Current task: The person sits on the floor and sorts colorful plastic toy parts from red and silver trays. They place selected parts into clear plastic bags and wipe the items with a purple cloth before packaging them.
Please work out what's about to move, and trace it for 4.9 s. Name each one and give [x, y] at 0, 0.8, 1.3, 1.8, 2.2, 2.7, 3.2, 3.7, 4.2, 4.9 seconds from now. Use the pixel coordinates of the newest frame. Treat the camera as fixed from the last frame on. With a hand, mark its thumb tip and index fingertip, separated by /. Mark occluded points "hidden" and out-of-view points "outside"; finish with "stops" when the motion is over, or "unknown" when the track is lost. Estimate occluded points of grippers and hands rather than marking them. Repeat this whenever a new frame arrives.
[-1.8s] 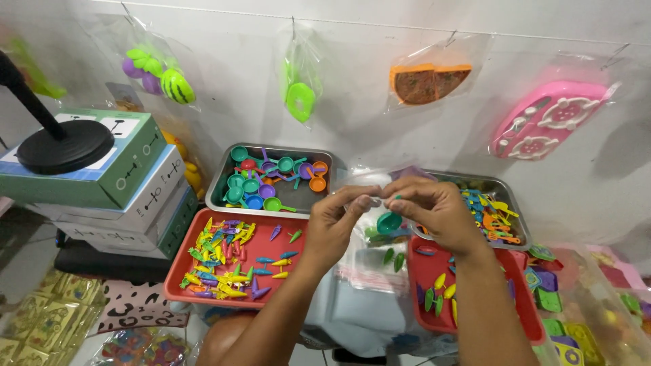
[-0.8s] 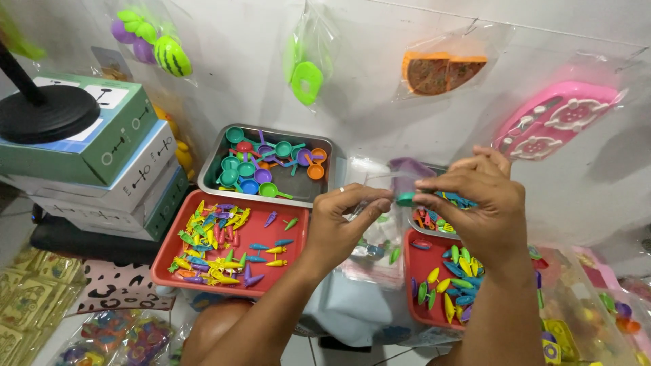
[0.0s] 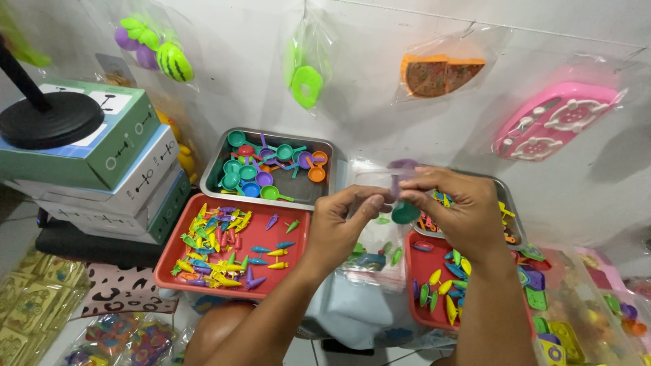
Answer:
clear plastic bag with toy stove set: [378, 224] [370, 201] [380, 193] [403, 193] [400, 193] [386, 184] [371, 197] [360, 200] [358, 202] [376, 227]
teal toy frying pan: [405, 211] [383, 187] [388, 199] [422, 179] [403, 221] [385, 193] [375, 197] [364, 211] [367, 217] [381, 238]
pair of small green toy carrots: [381, 220] hidden hidden hidden hidden hidden hidden [383, 219] [387, 206] [483, 171]
left hand: [384, 199]/[391, 193] [381, 197]/[380, 182] [375, 198]/[373, 170] [390, 230]/[389, 208] [392, 231]/[390, 210] [380, 205]/[370, 189] [358, 183]/[364, 162] [350, 176]/[366, 172] [351, 176]/[369, 172] [378, 202]/[392, 201]
right hand: [404, 194]/[404, 189] [366, 241]/[371, 228] [366, 221]/[365, 213] [391, 204]/[394, 184] [434, 168]/[415, 156] [408, 188]/[405, 165] [370, 240]/[367, 223] [377, 230]/[379, 210] [388, 214]/[388, 213] [493, 179]/[491, 168]

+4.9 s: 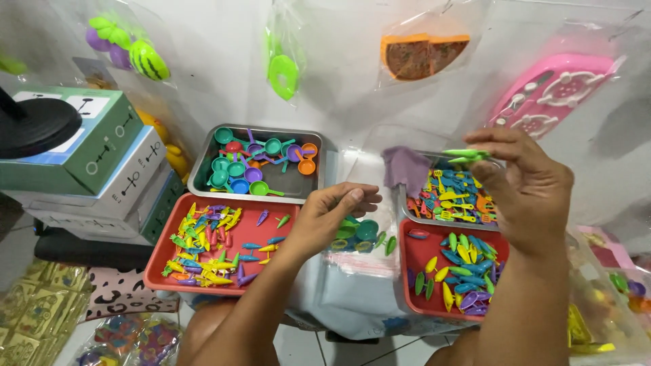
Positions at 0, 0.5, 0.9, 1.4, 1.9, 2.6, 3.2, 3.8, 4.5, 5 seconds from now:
clear plastic bag with toy stove set: [361, 219] [373, 230] [372, 226] [376, 221] [370, 216] [369, 218] [370, 223] [380, 191] [369, 188] [363, 204]
teal toy frying pan: [367, 230] [378, 239] [377, 241] [376, 239] [381, 241] [383, 233] [385, 234] [385, 227] [379, 209] [377, 208]
pair of small green toy carrots: [464, 156] [432, 161] [400, 185] [392, 196] [386, 185] [388, 178] [373, 210] [377, 203] [365, 189] [362, 190]
left hand: [361, 193]/[377, 191] [377, 219]/[397, 216] [380, 220]/[395, 218] [381, 216]/[392, 216] [382, 213]/[390, 209] [386, 232]/[389, 209] [387, 224]/[390, 201] [380, 233]/[380, 202] [372, 219]/[368, 198] [371, 216]/[367, 198]
right hand: [474, 163]/[473, 151] [443, 166]/[443, 157] [414, 184]/[411, 184] [404, 192]/[399, 194] [400, 175]/[398, 176] [400, 171]/[400, 162] [382, 195]/[379, 189] [382, 186]/[382, 184] [370, 198]/[372, 185] [370, 192]/[368, 191]

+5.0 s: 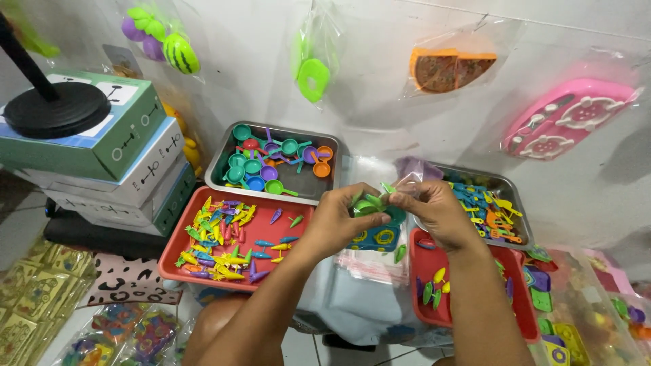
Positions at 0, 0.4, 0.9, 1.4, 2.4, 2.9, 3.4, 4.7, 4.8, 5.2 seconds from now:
pair of small green toy carrots: [380, 195] [382, 197] [377, 195] [372, 197] [366, 199] [371, 192] [373, 190] [367, 192] [367, 193] [372, 182]
left hand: [389, 221]/[385, 203] [390, 223]/[387, 206] [391, 224]/[387, 201] [396, 232]/[389, 207] [392, 229]/[386, 205] [393, 226]/[388, 203] [396, 218]/[391, 199] [375, 205]/[377, 191] [377, 204]/[375, 179] [374, 203]/[367, 180]
right hand: [388, 197]/[386, 196] [386, 207]/[389, 193] [391, 192]/[393, 184] [385, 196]/[386, 190] [380, 199]/[388, 181] [387, 199]/[396, 170] [388, 190]/[397, 172] [387, 192]/[388, 183] [389, 191]/[391, 184] [382, 209]/[386, 184]

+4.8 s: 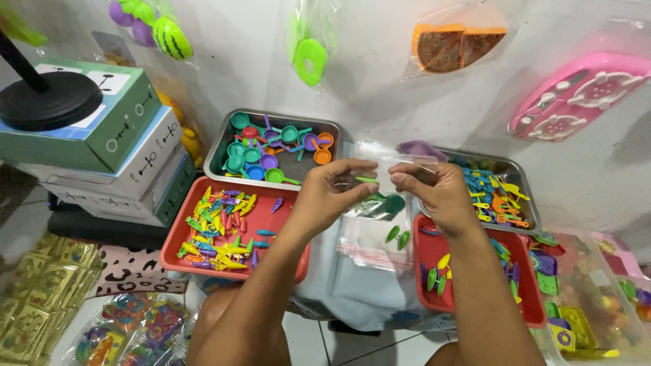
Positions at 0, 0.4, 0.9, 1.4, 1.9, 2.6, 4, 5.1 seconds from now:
clear plastic bag with toy stove set: [382, 191] [383, 185] [380, 187] [380, 190] [377, 192] [376, 190] [395, 181] [395, 189]
teal toy frying pan: [394, 204] [403, 193] [403, 186] [404, 189] [401, 188] [399, 189] [412, 193] [411, 201]
pair of small green toy carrots: [367, 180] [372, 169] [371, 168] [372, 173] [368, 179] [366, 175] [387, 165] [386, 188]
left hand: [378, 191]/[376, 166] [375, 191]/[367, 167] [366, 176]/[363, 176] [375, 188]/[371, 180] [368, 189]/[364, 181] [365, 184]/[363, 185] [380, 209]/[377, 160] [377, 208]/[377, 171]
right hand: [391, 178]/[392, 170] [383, 196]/[387, 170] [376, 192]/[383, 180] [363, 188]/[379, 182] [364, 192]/[375, 180] [364, 193]/[376, 181] [410, 163]/[411, 156] [416, 165]/[409, 152]

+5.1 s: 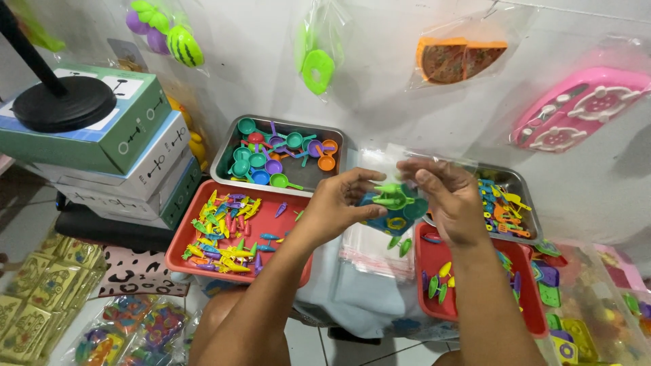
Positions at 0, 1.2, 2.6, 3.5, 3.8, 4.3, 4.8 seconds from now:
clear plastic bag with toy stove set: [399, 195] [365, 187] [395, 191] [392, 207] [393, 212] [385, 204] [394, 204]
teal toy frying pan: [414, 207] hidden hidden hidden hidden hidden [399, 226]
pair of green toy corn cobs: [400, 245] [396, 239] [472, 171] [440, 188] [426, 190] [421, 178] [428, 171]
left hand: [380, 213]/[381, 178] [364, 166]/[373, 159] [417, 177]/[419, 166] [413, 190]/[416, 179] [416, 192]/[421, 183] [395, 174]/[398, 157] [411, 201]/[413, 190]
right hand: [419, 173]/[412, 159] [403, 238]/[399, 232] [473, 182]/[483, 170] [446, 196]/[447, 191] [431, 199]/[433, 193] [419, 195]/[422, 179] [432, 185]/[458, 129]

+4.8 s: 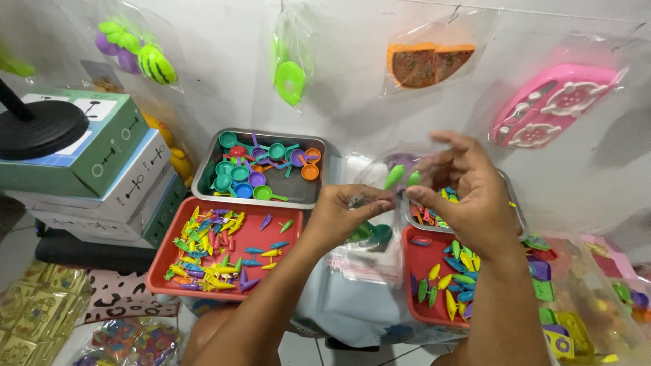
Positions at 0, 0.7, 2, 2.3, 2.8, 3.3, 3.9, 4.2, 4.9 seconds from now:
clear plastic bag with toy stove set: [374, 211] [380, 213] [400, 194] [397, 193] [402, 175] [395, 171] [388, 166] [389, 157] [377, 157]
teal toy frying pan: [381, 234] [394, 234] [401, 229] [400, 224] [401, 214] [399, 211] hidden hidden [383, 186]
pair of green toy corn cobs: [403, 178] [411, 182] [404, 203] [392, 201] [389, 191] [383, 187] [381, 176] [381, 173] [366, 165]
left hand: [392, 208]/[393, 196] [391, 215]/[391, 205] [394, 223]/[391, 207] [392, 220]/[389, 202] [391, 217]/[389, 188] [385, 213]/[382, 190] [383, 206]/[378, 180] [380, 205]/[375, 172] [375, 198]/[369, 166]
right hand: [410, 191]/[431, 134] [420, 177]/[422, 155] [440, 159]/[439, 154] [403, 192]/[406, 168] [399, 193]/[399, 180] [394, 190]/[395, 176] [381, 194]/[381, 182] [378, 187]/[378, 182] [371, 186]/[375, 182]

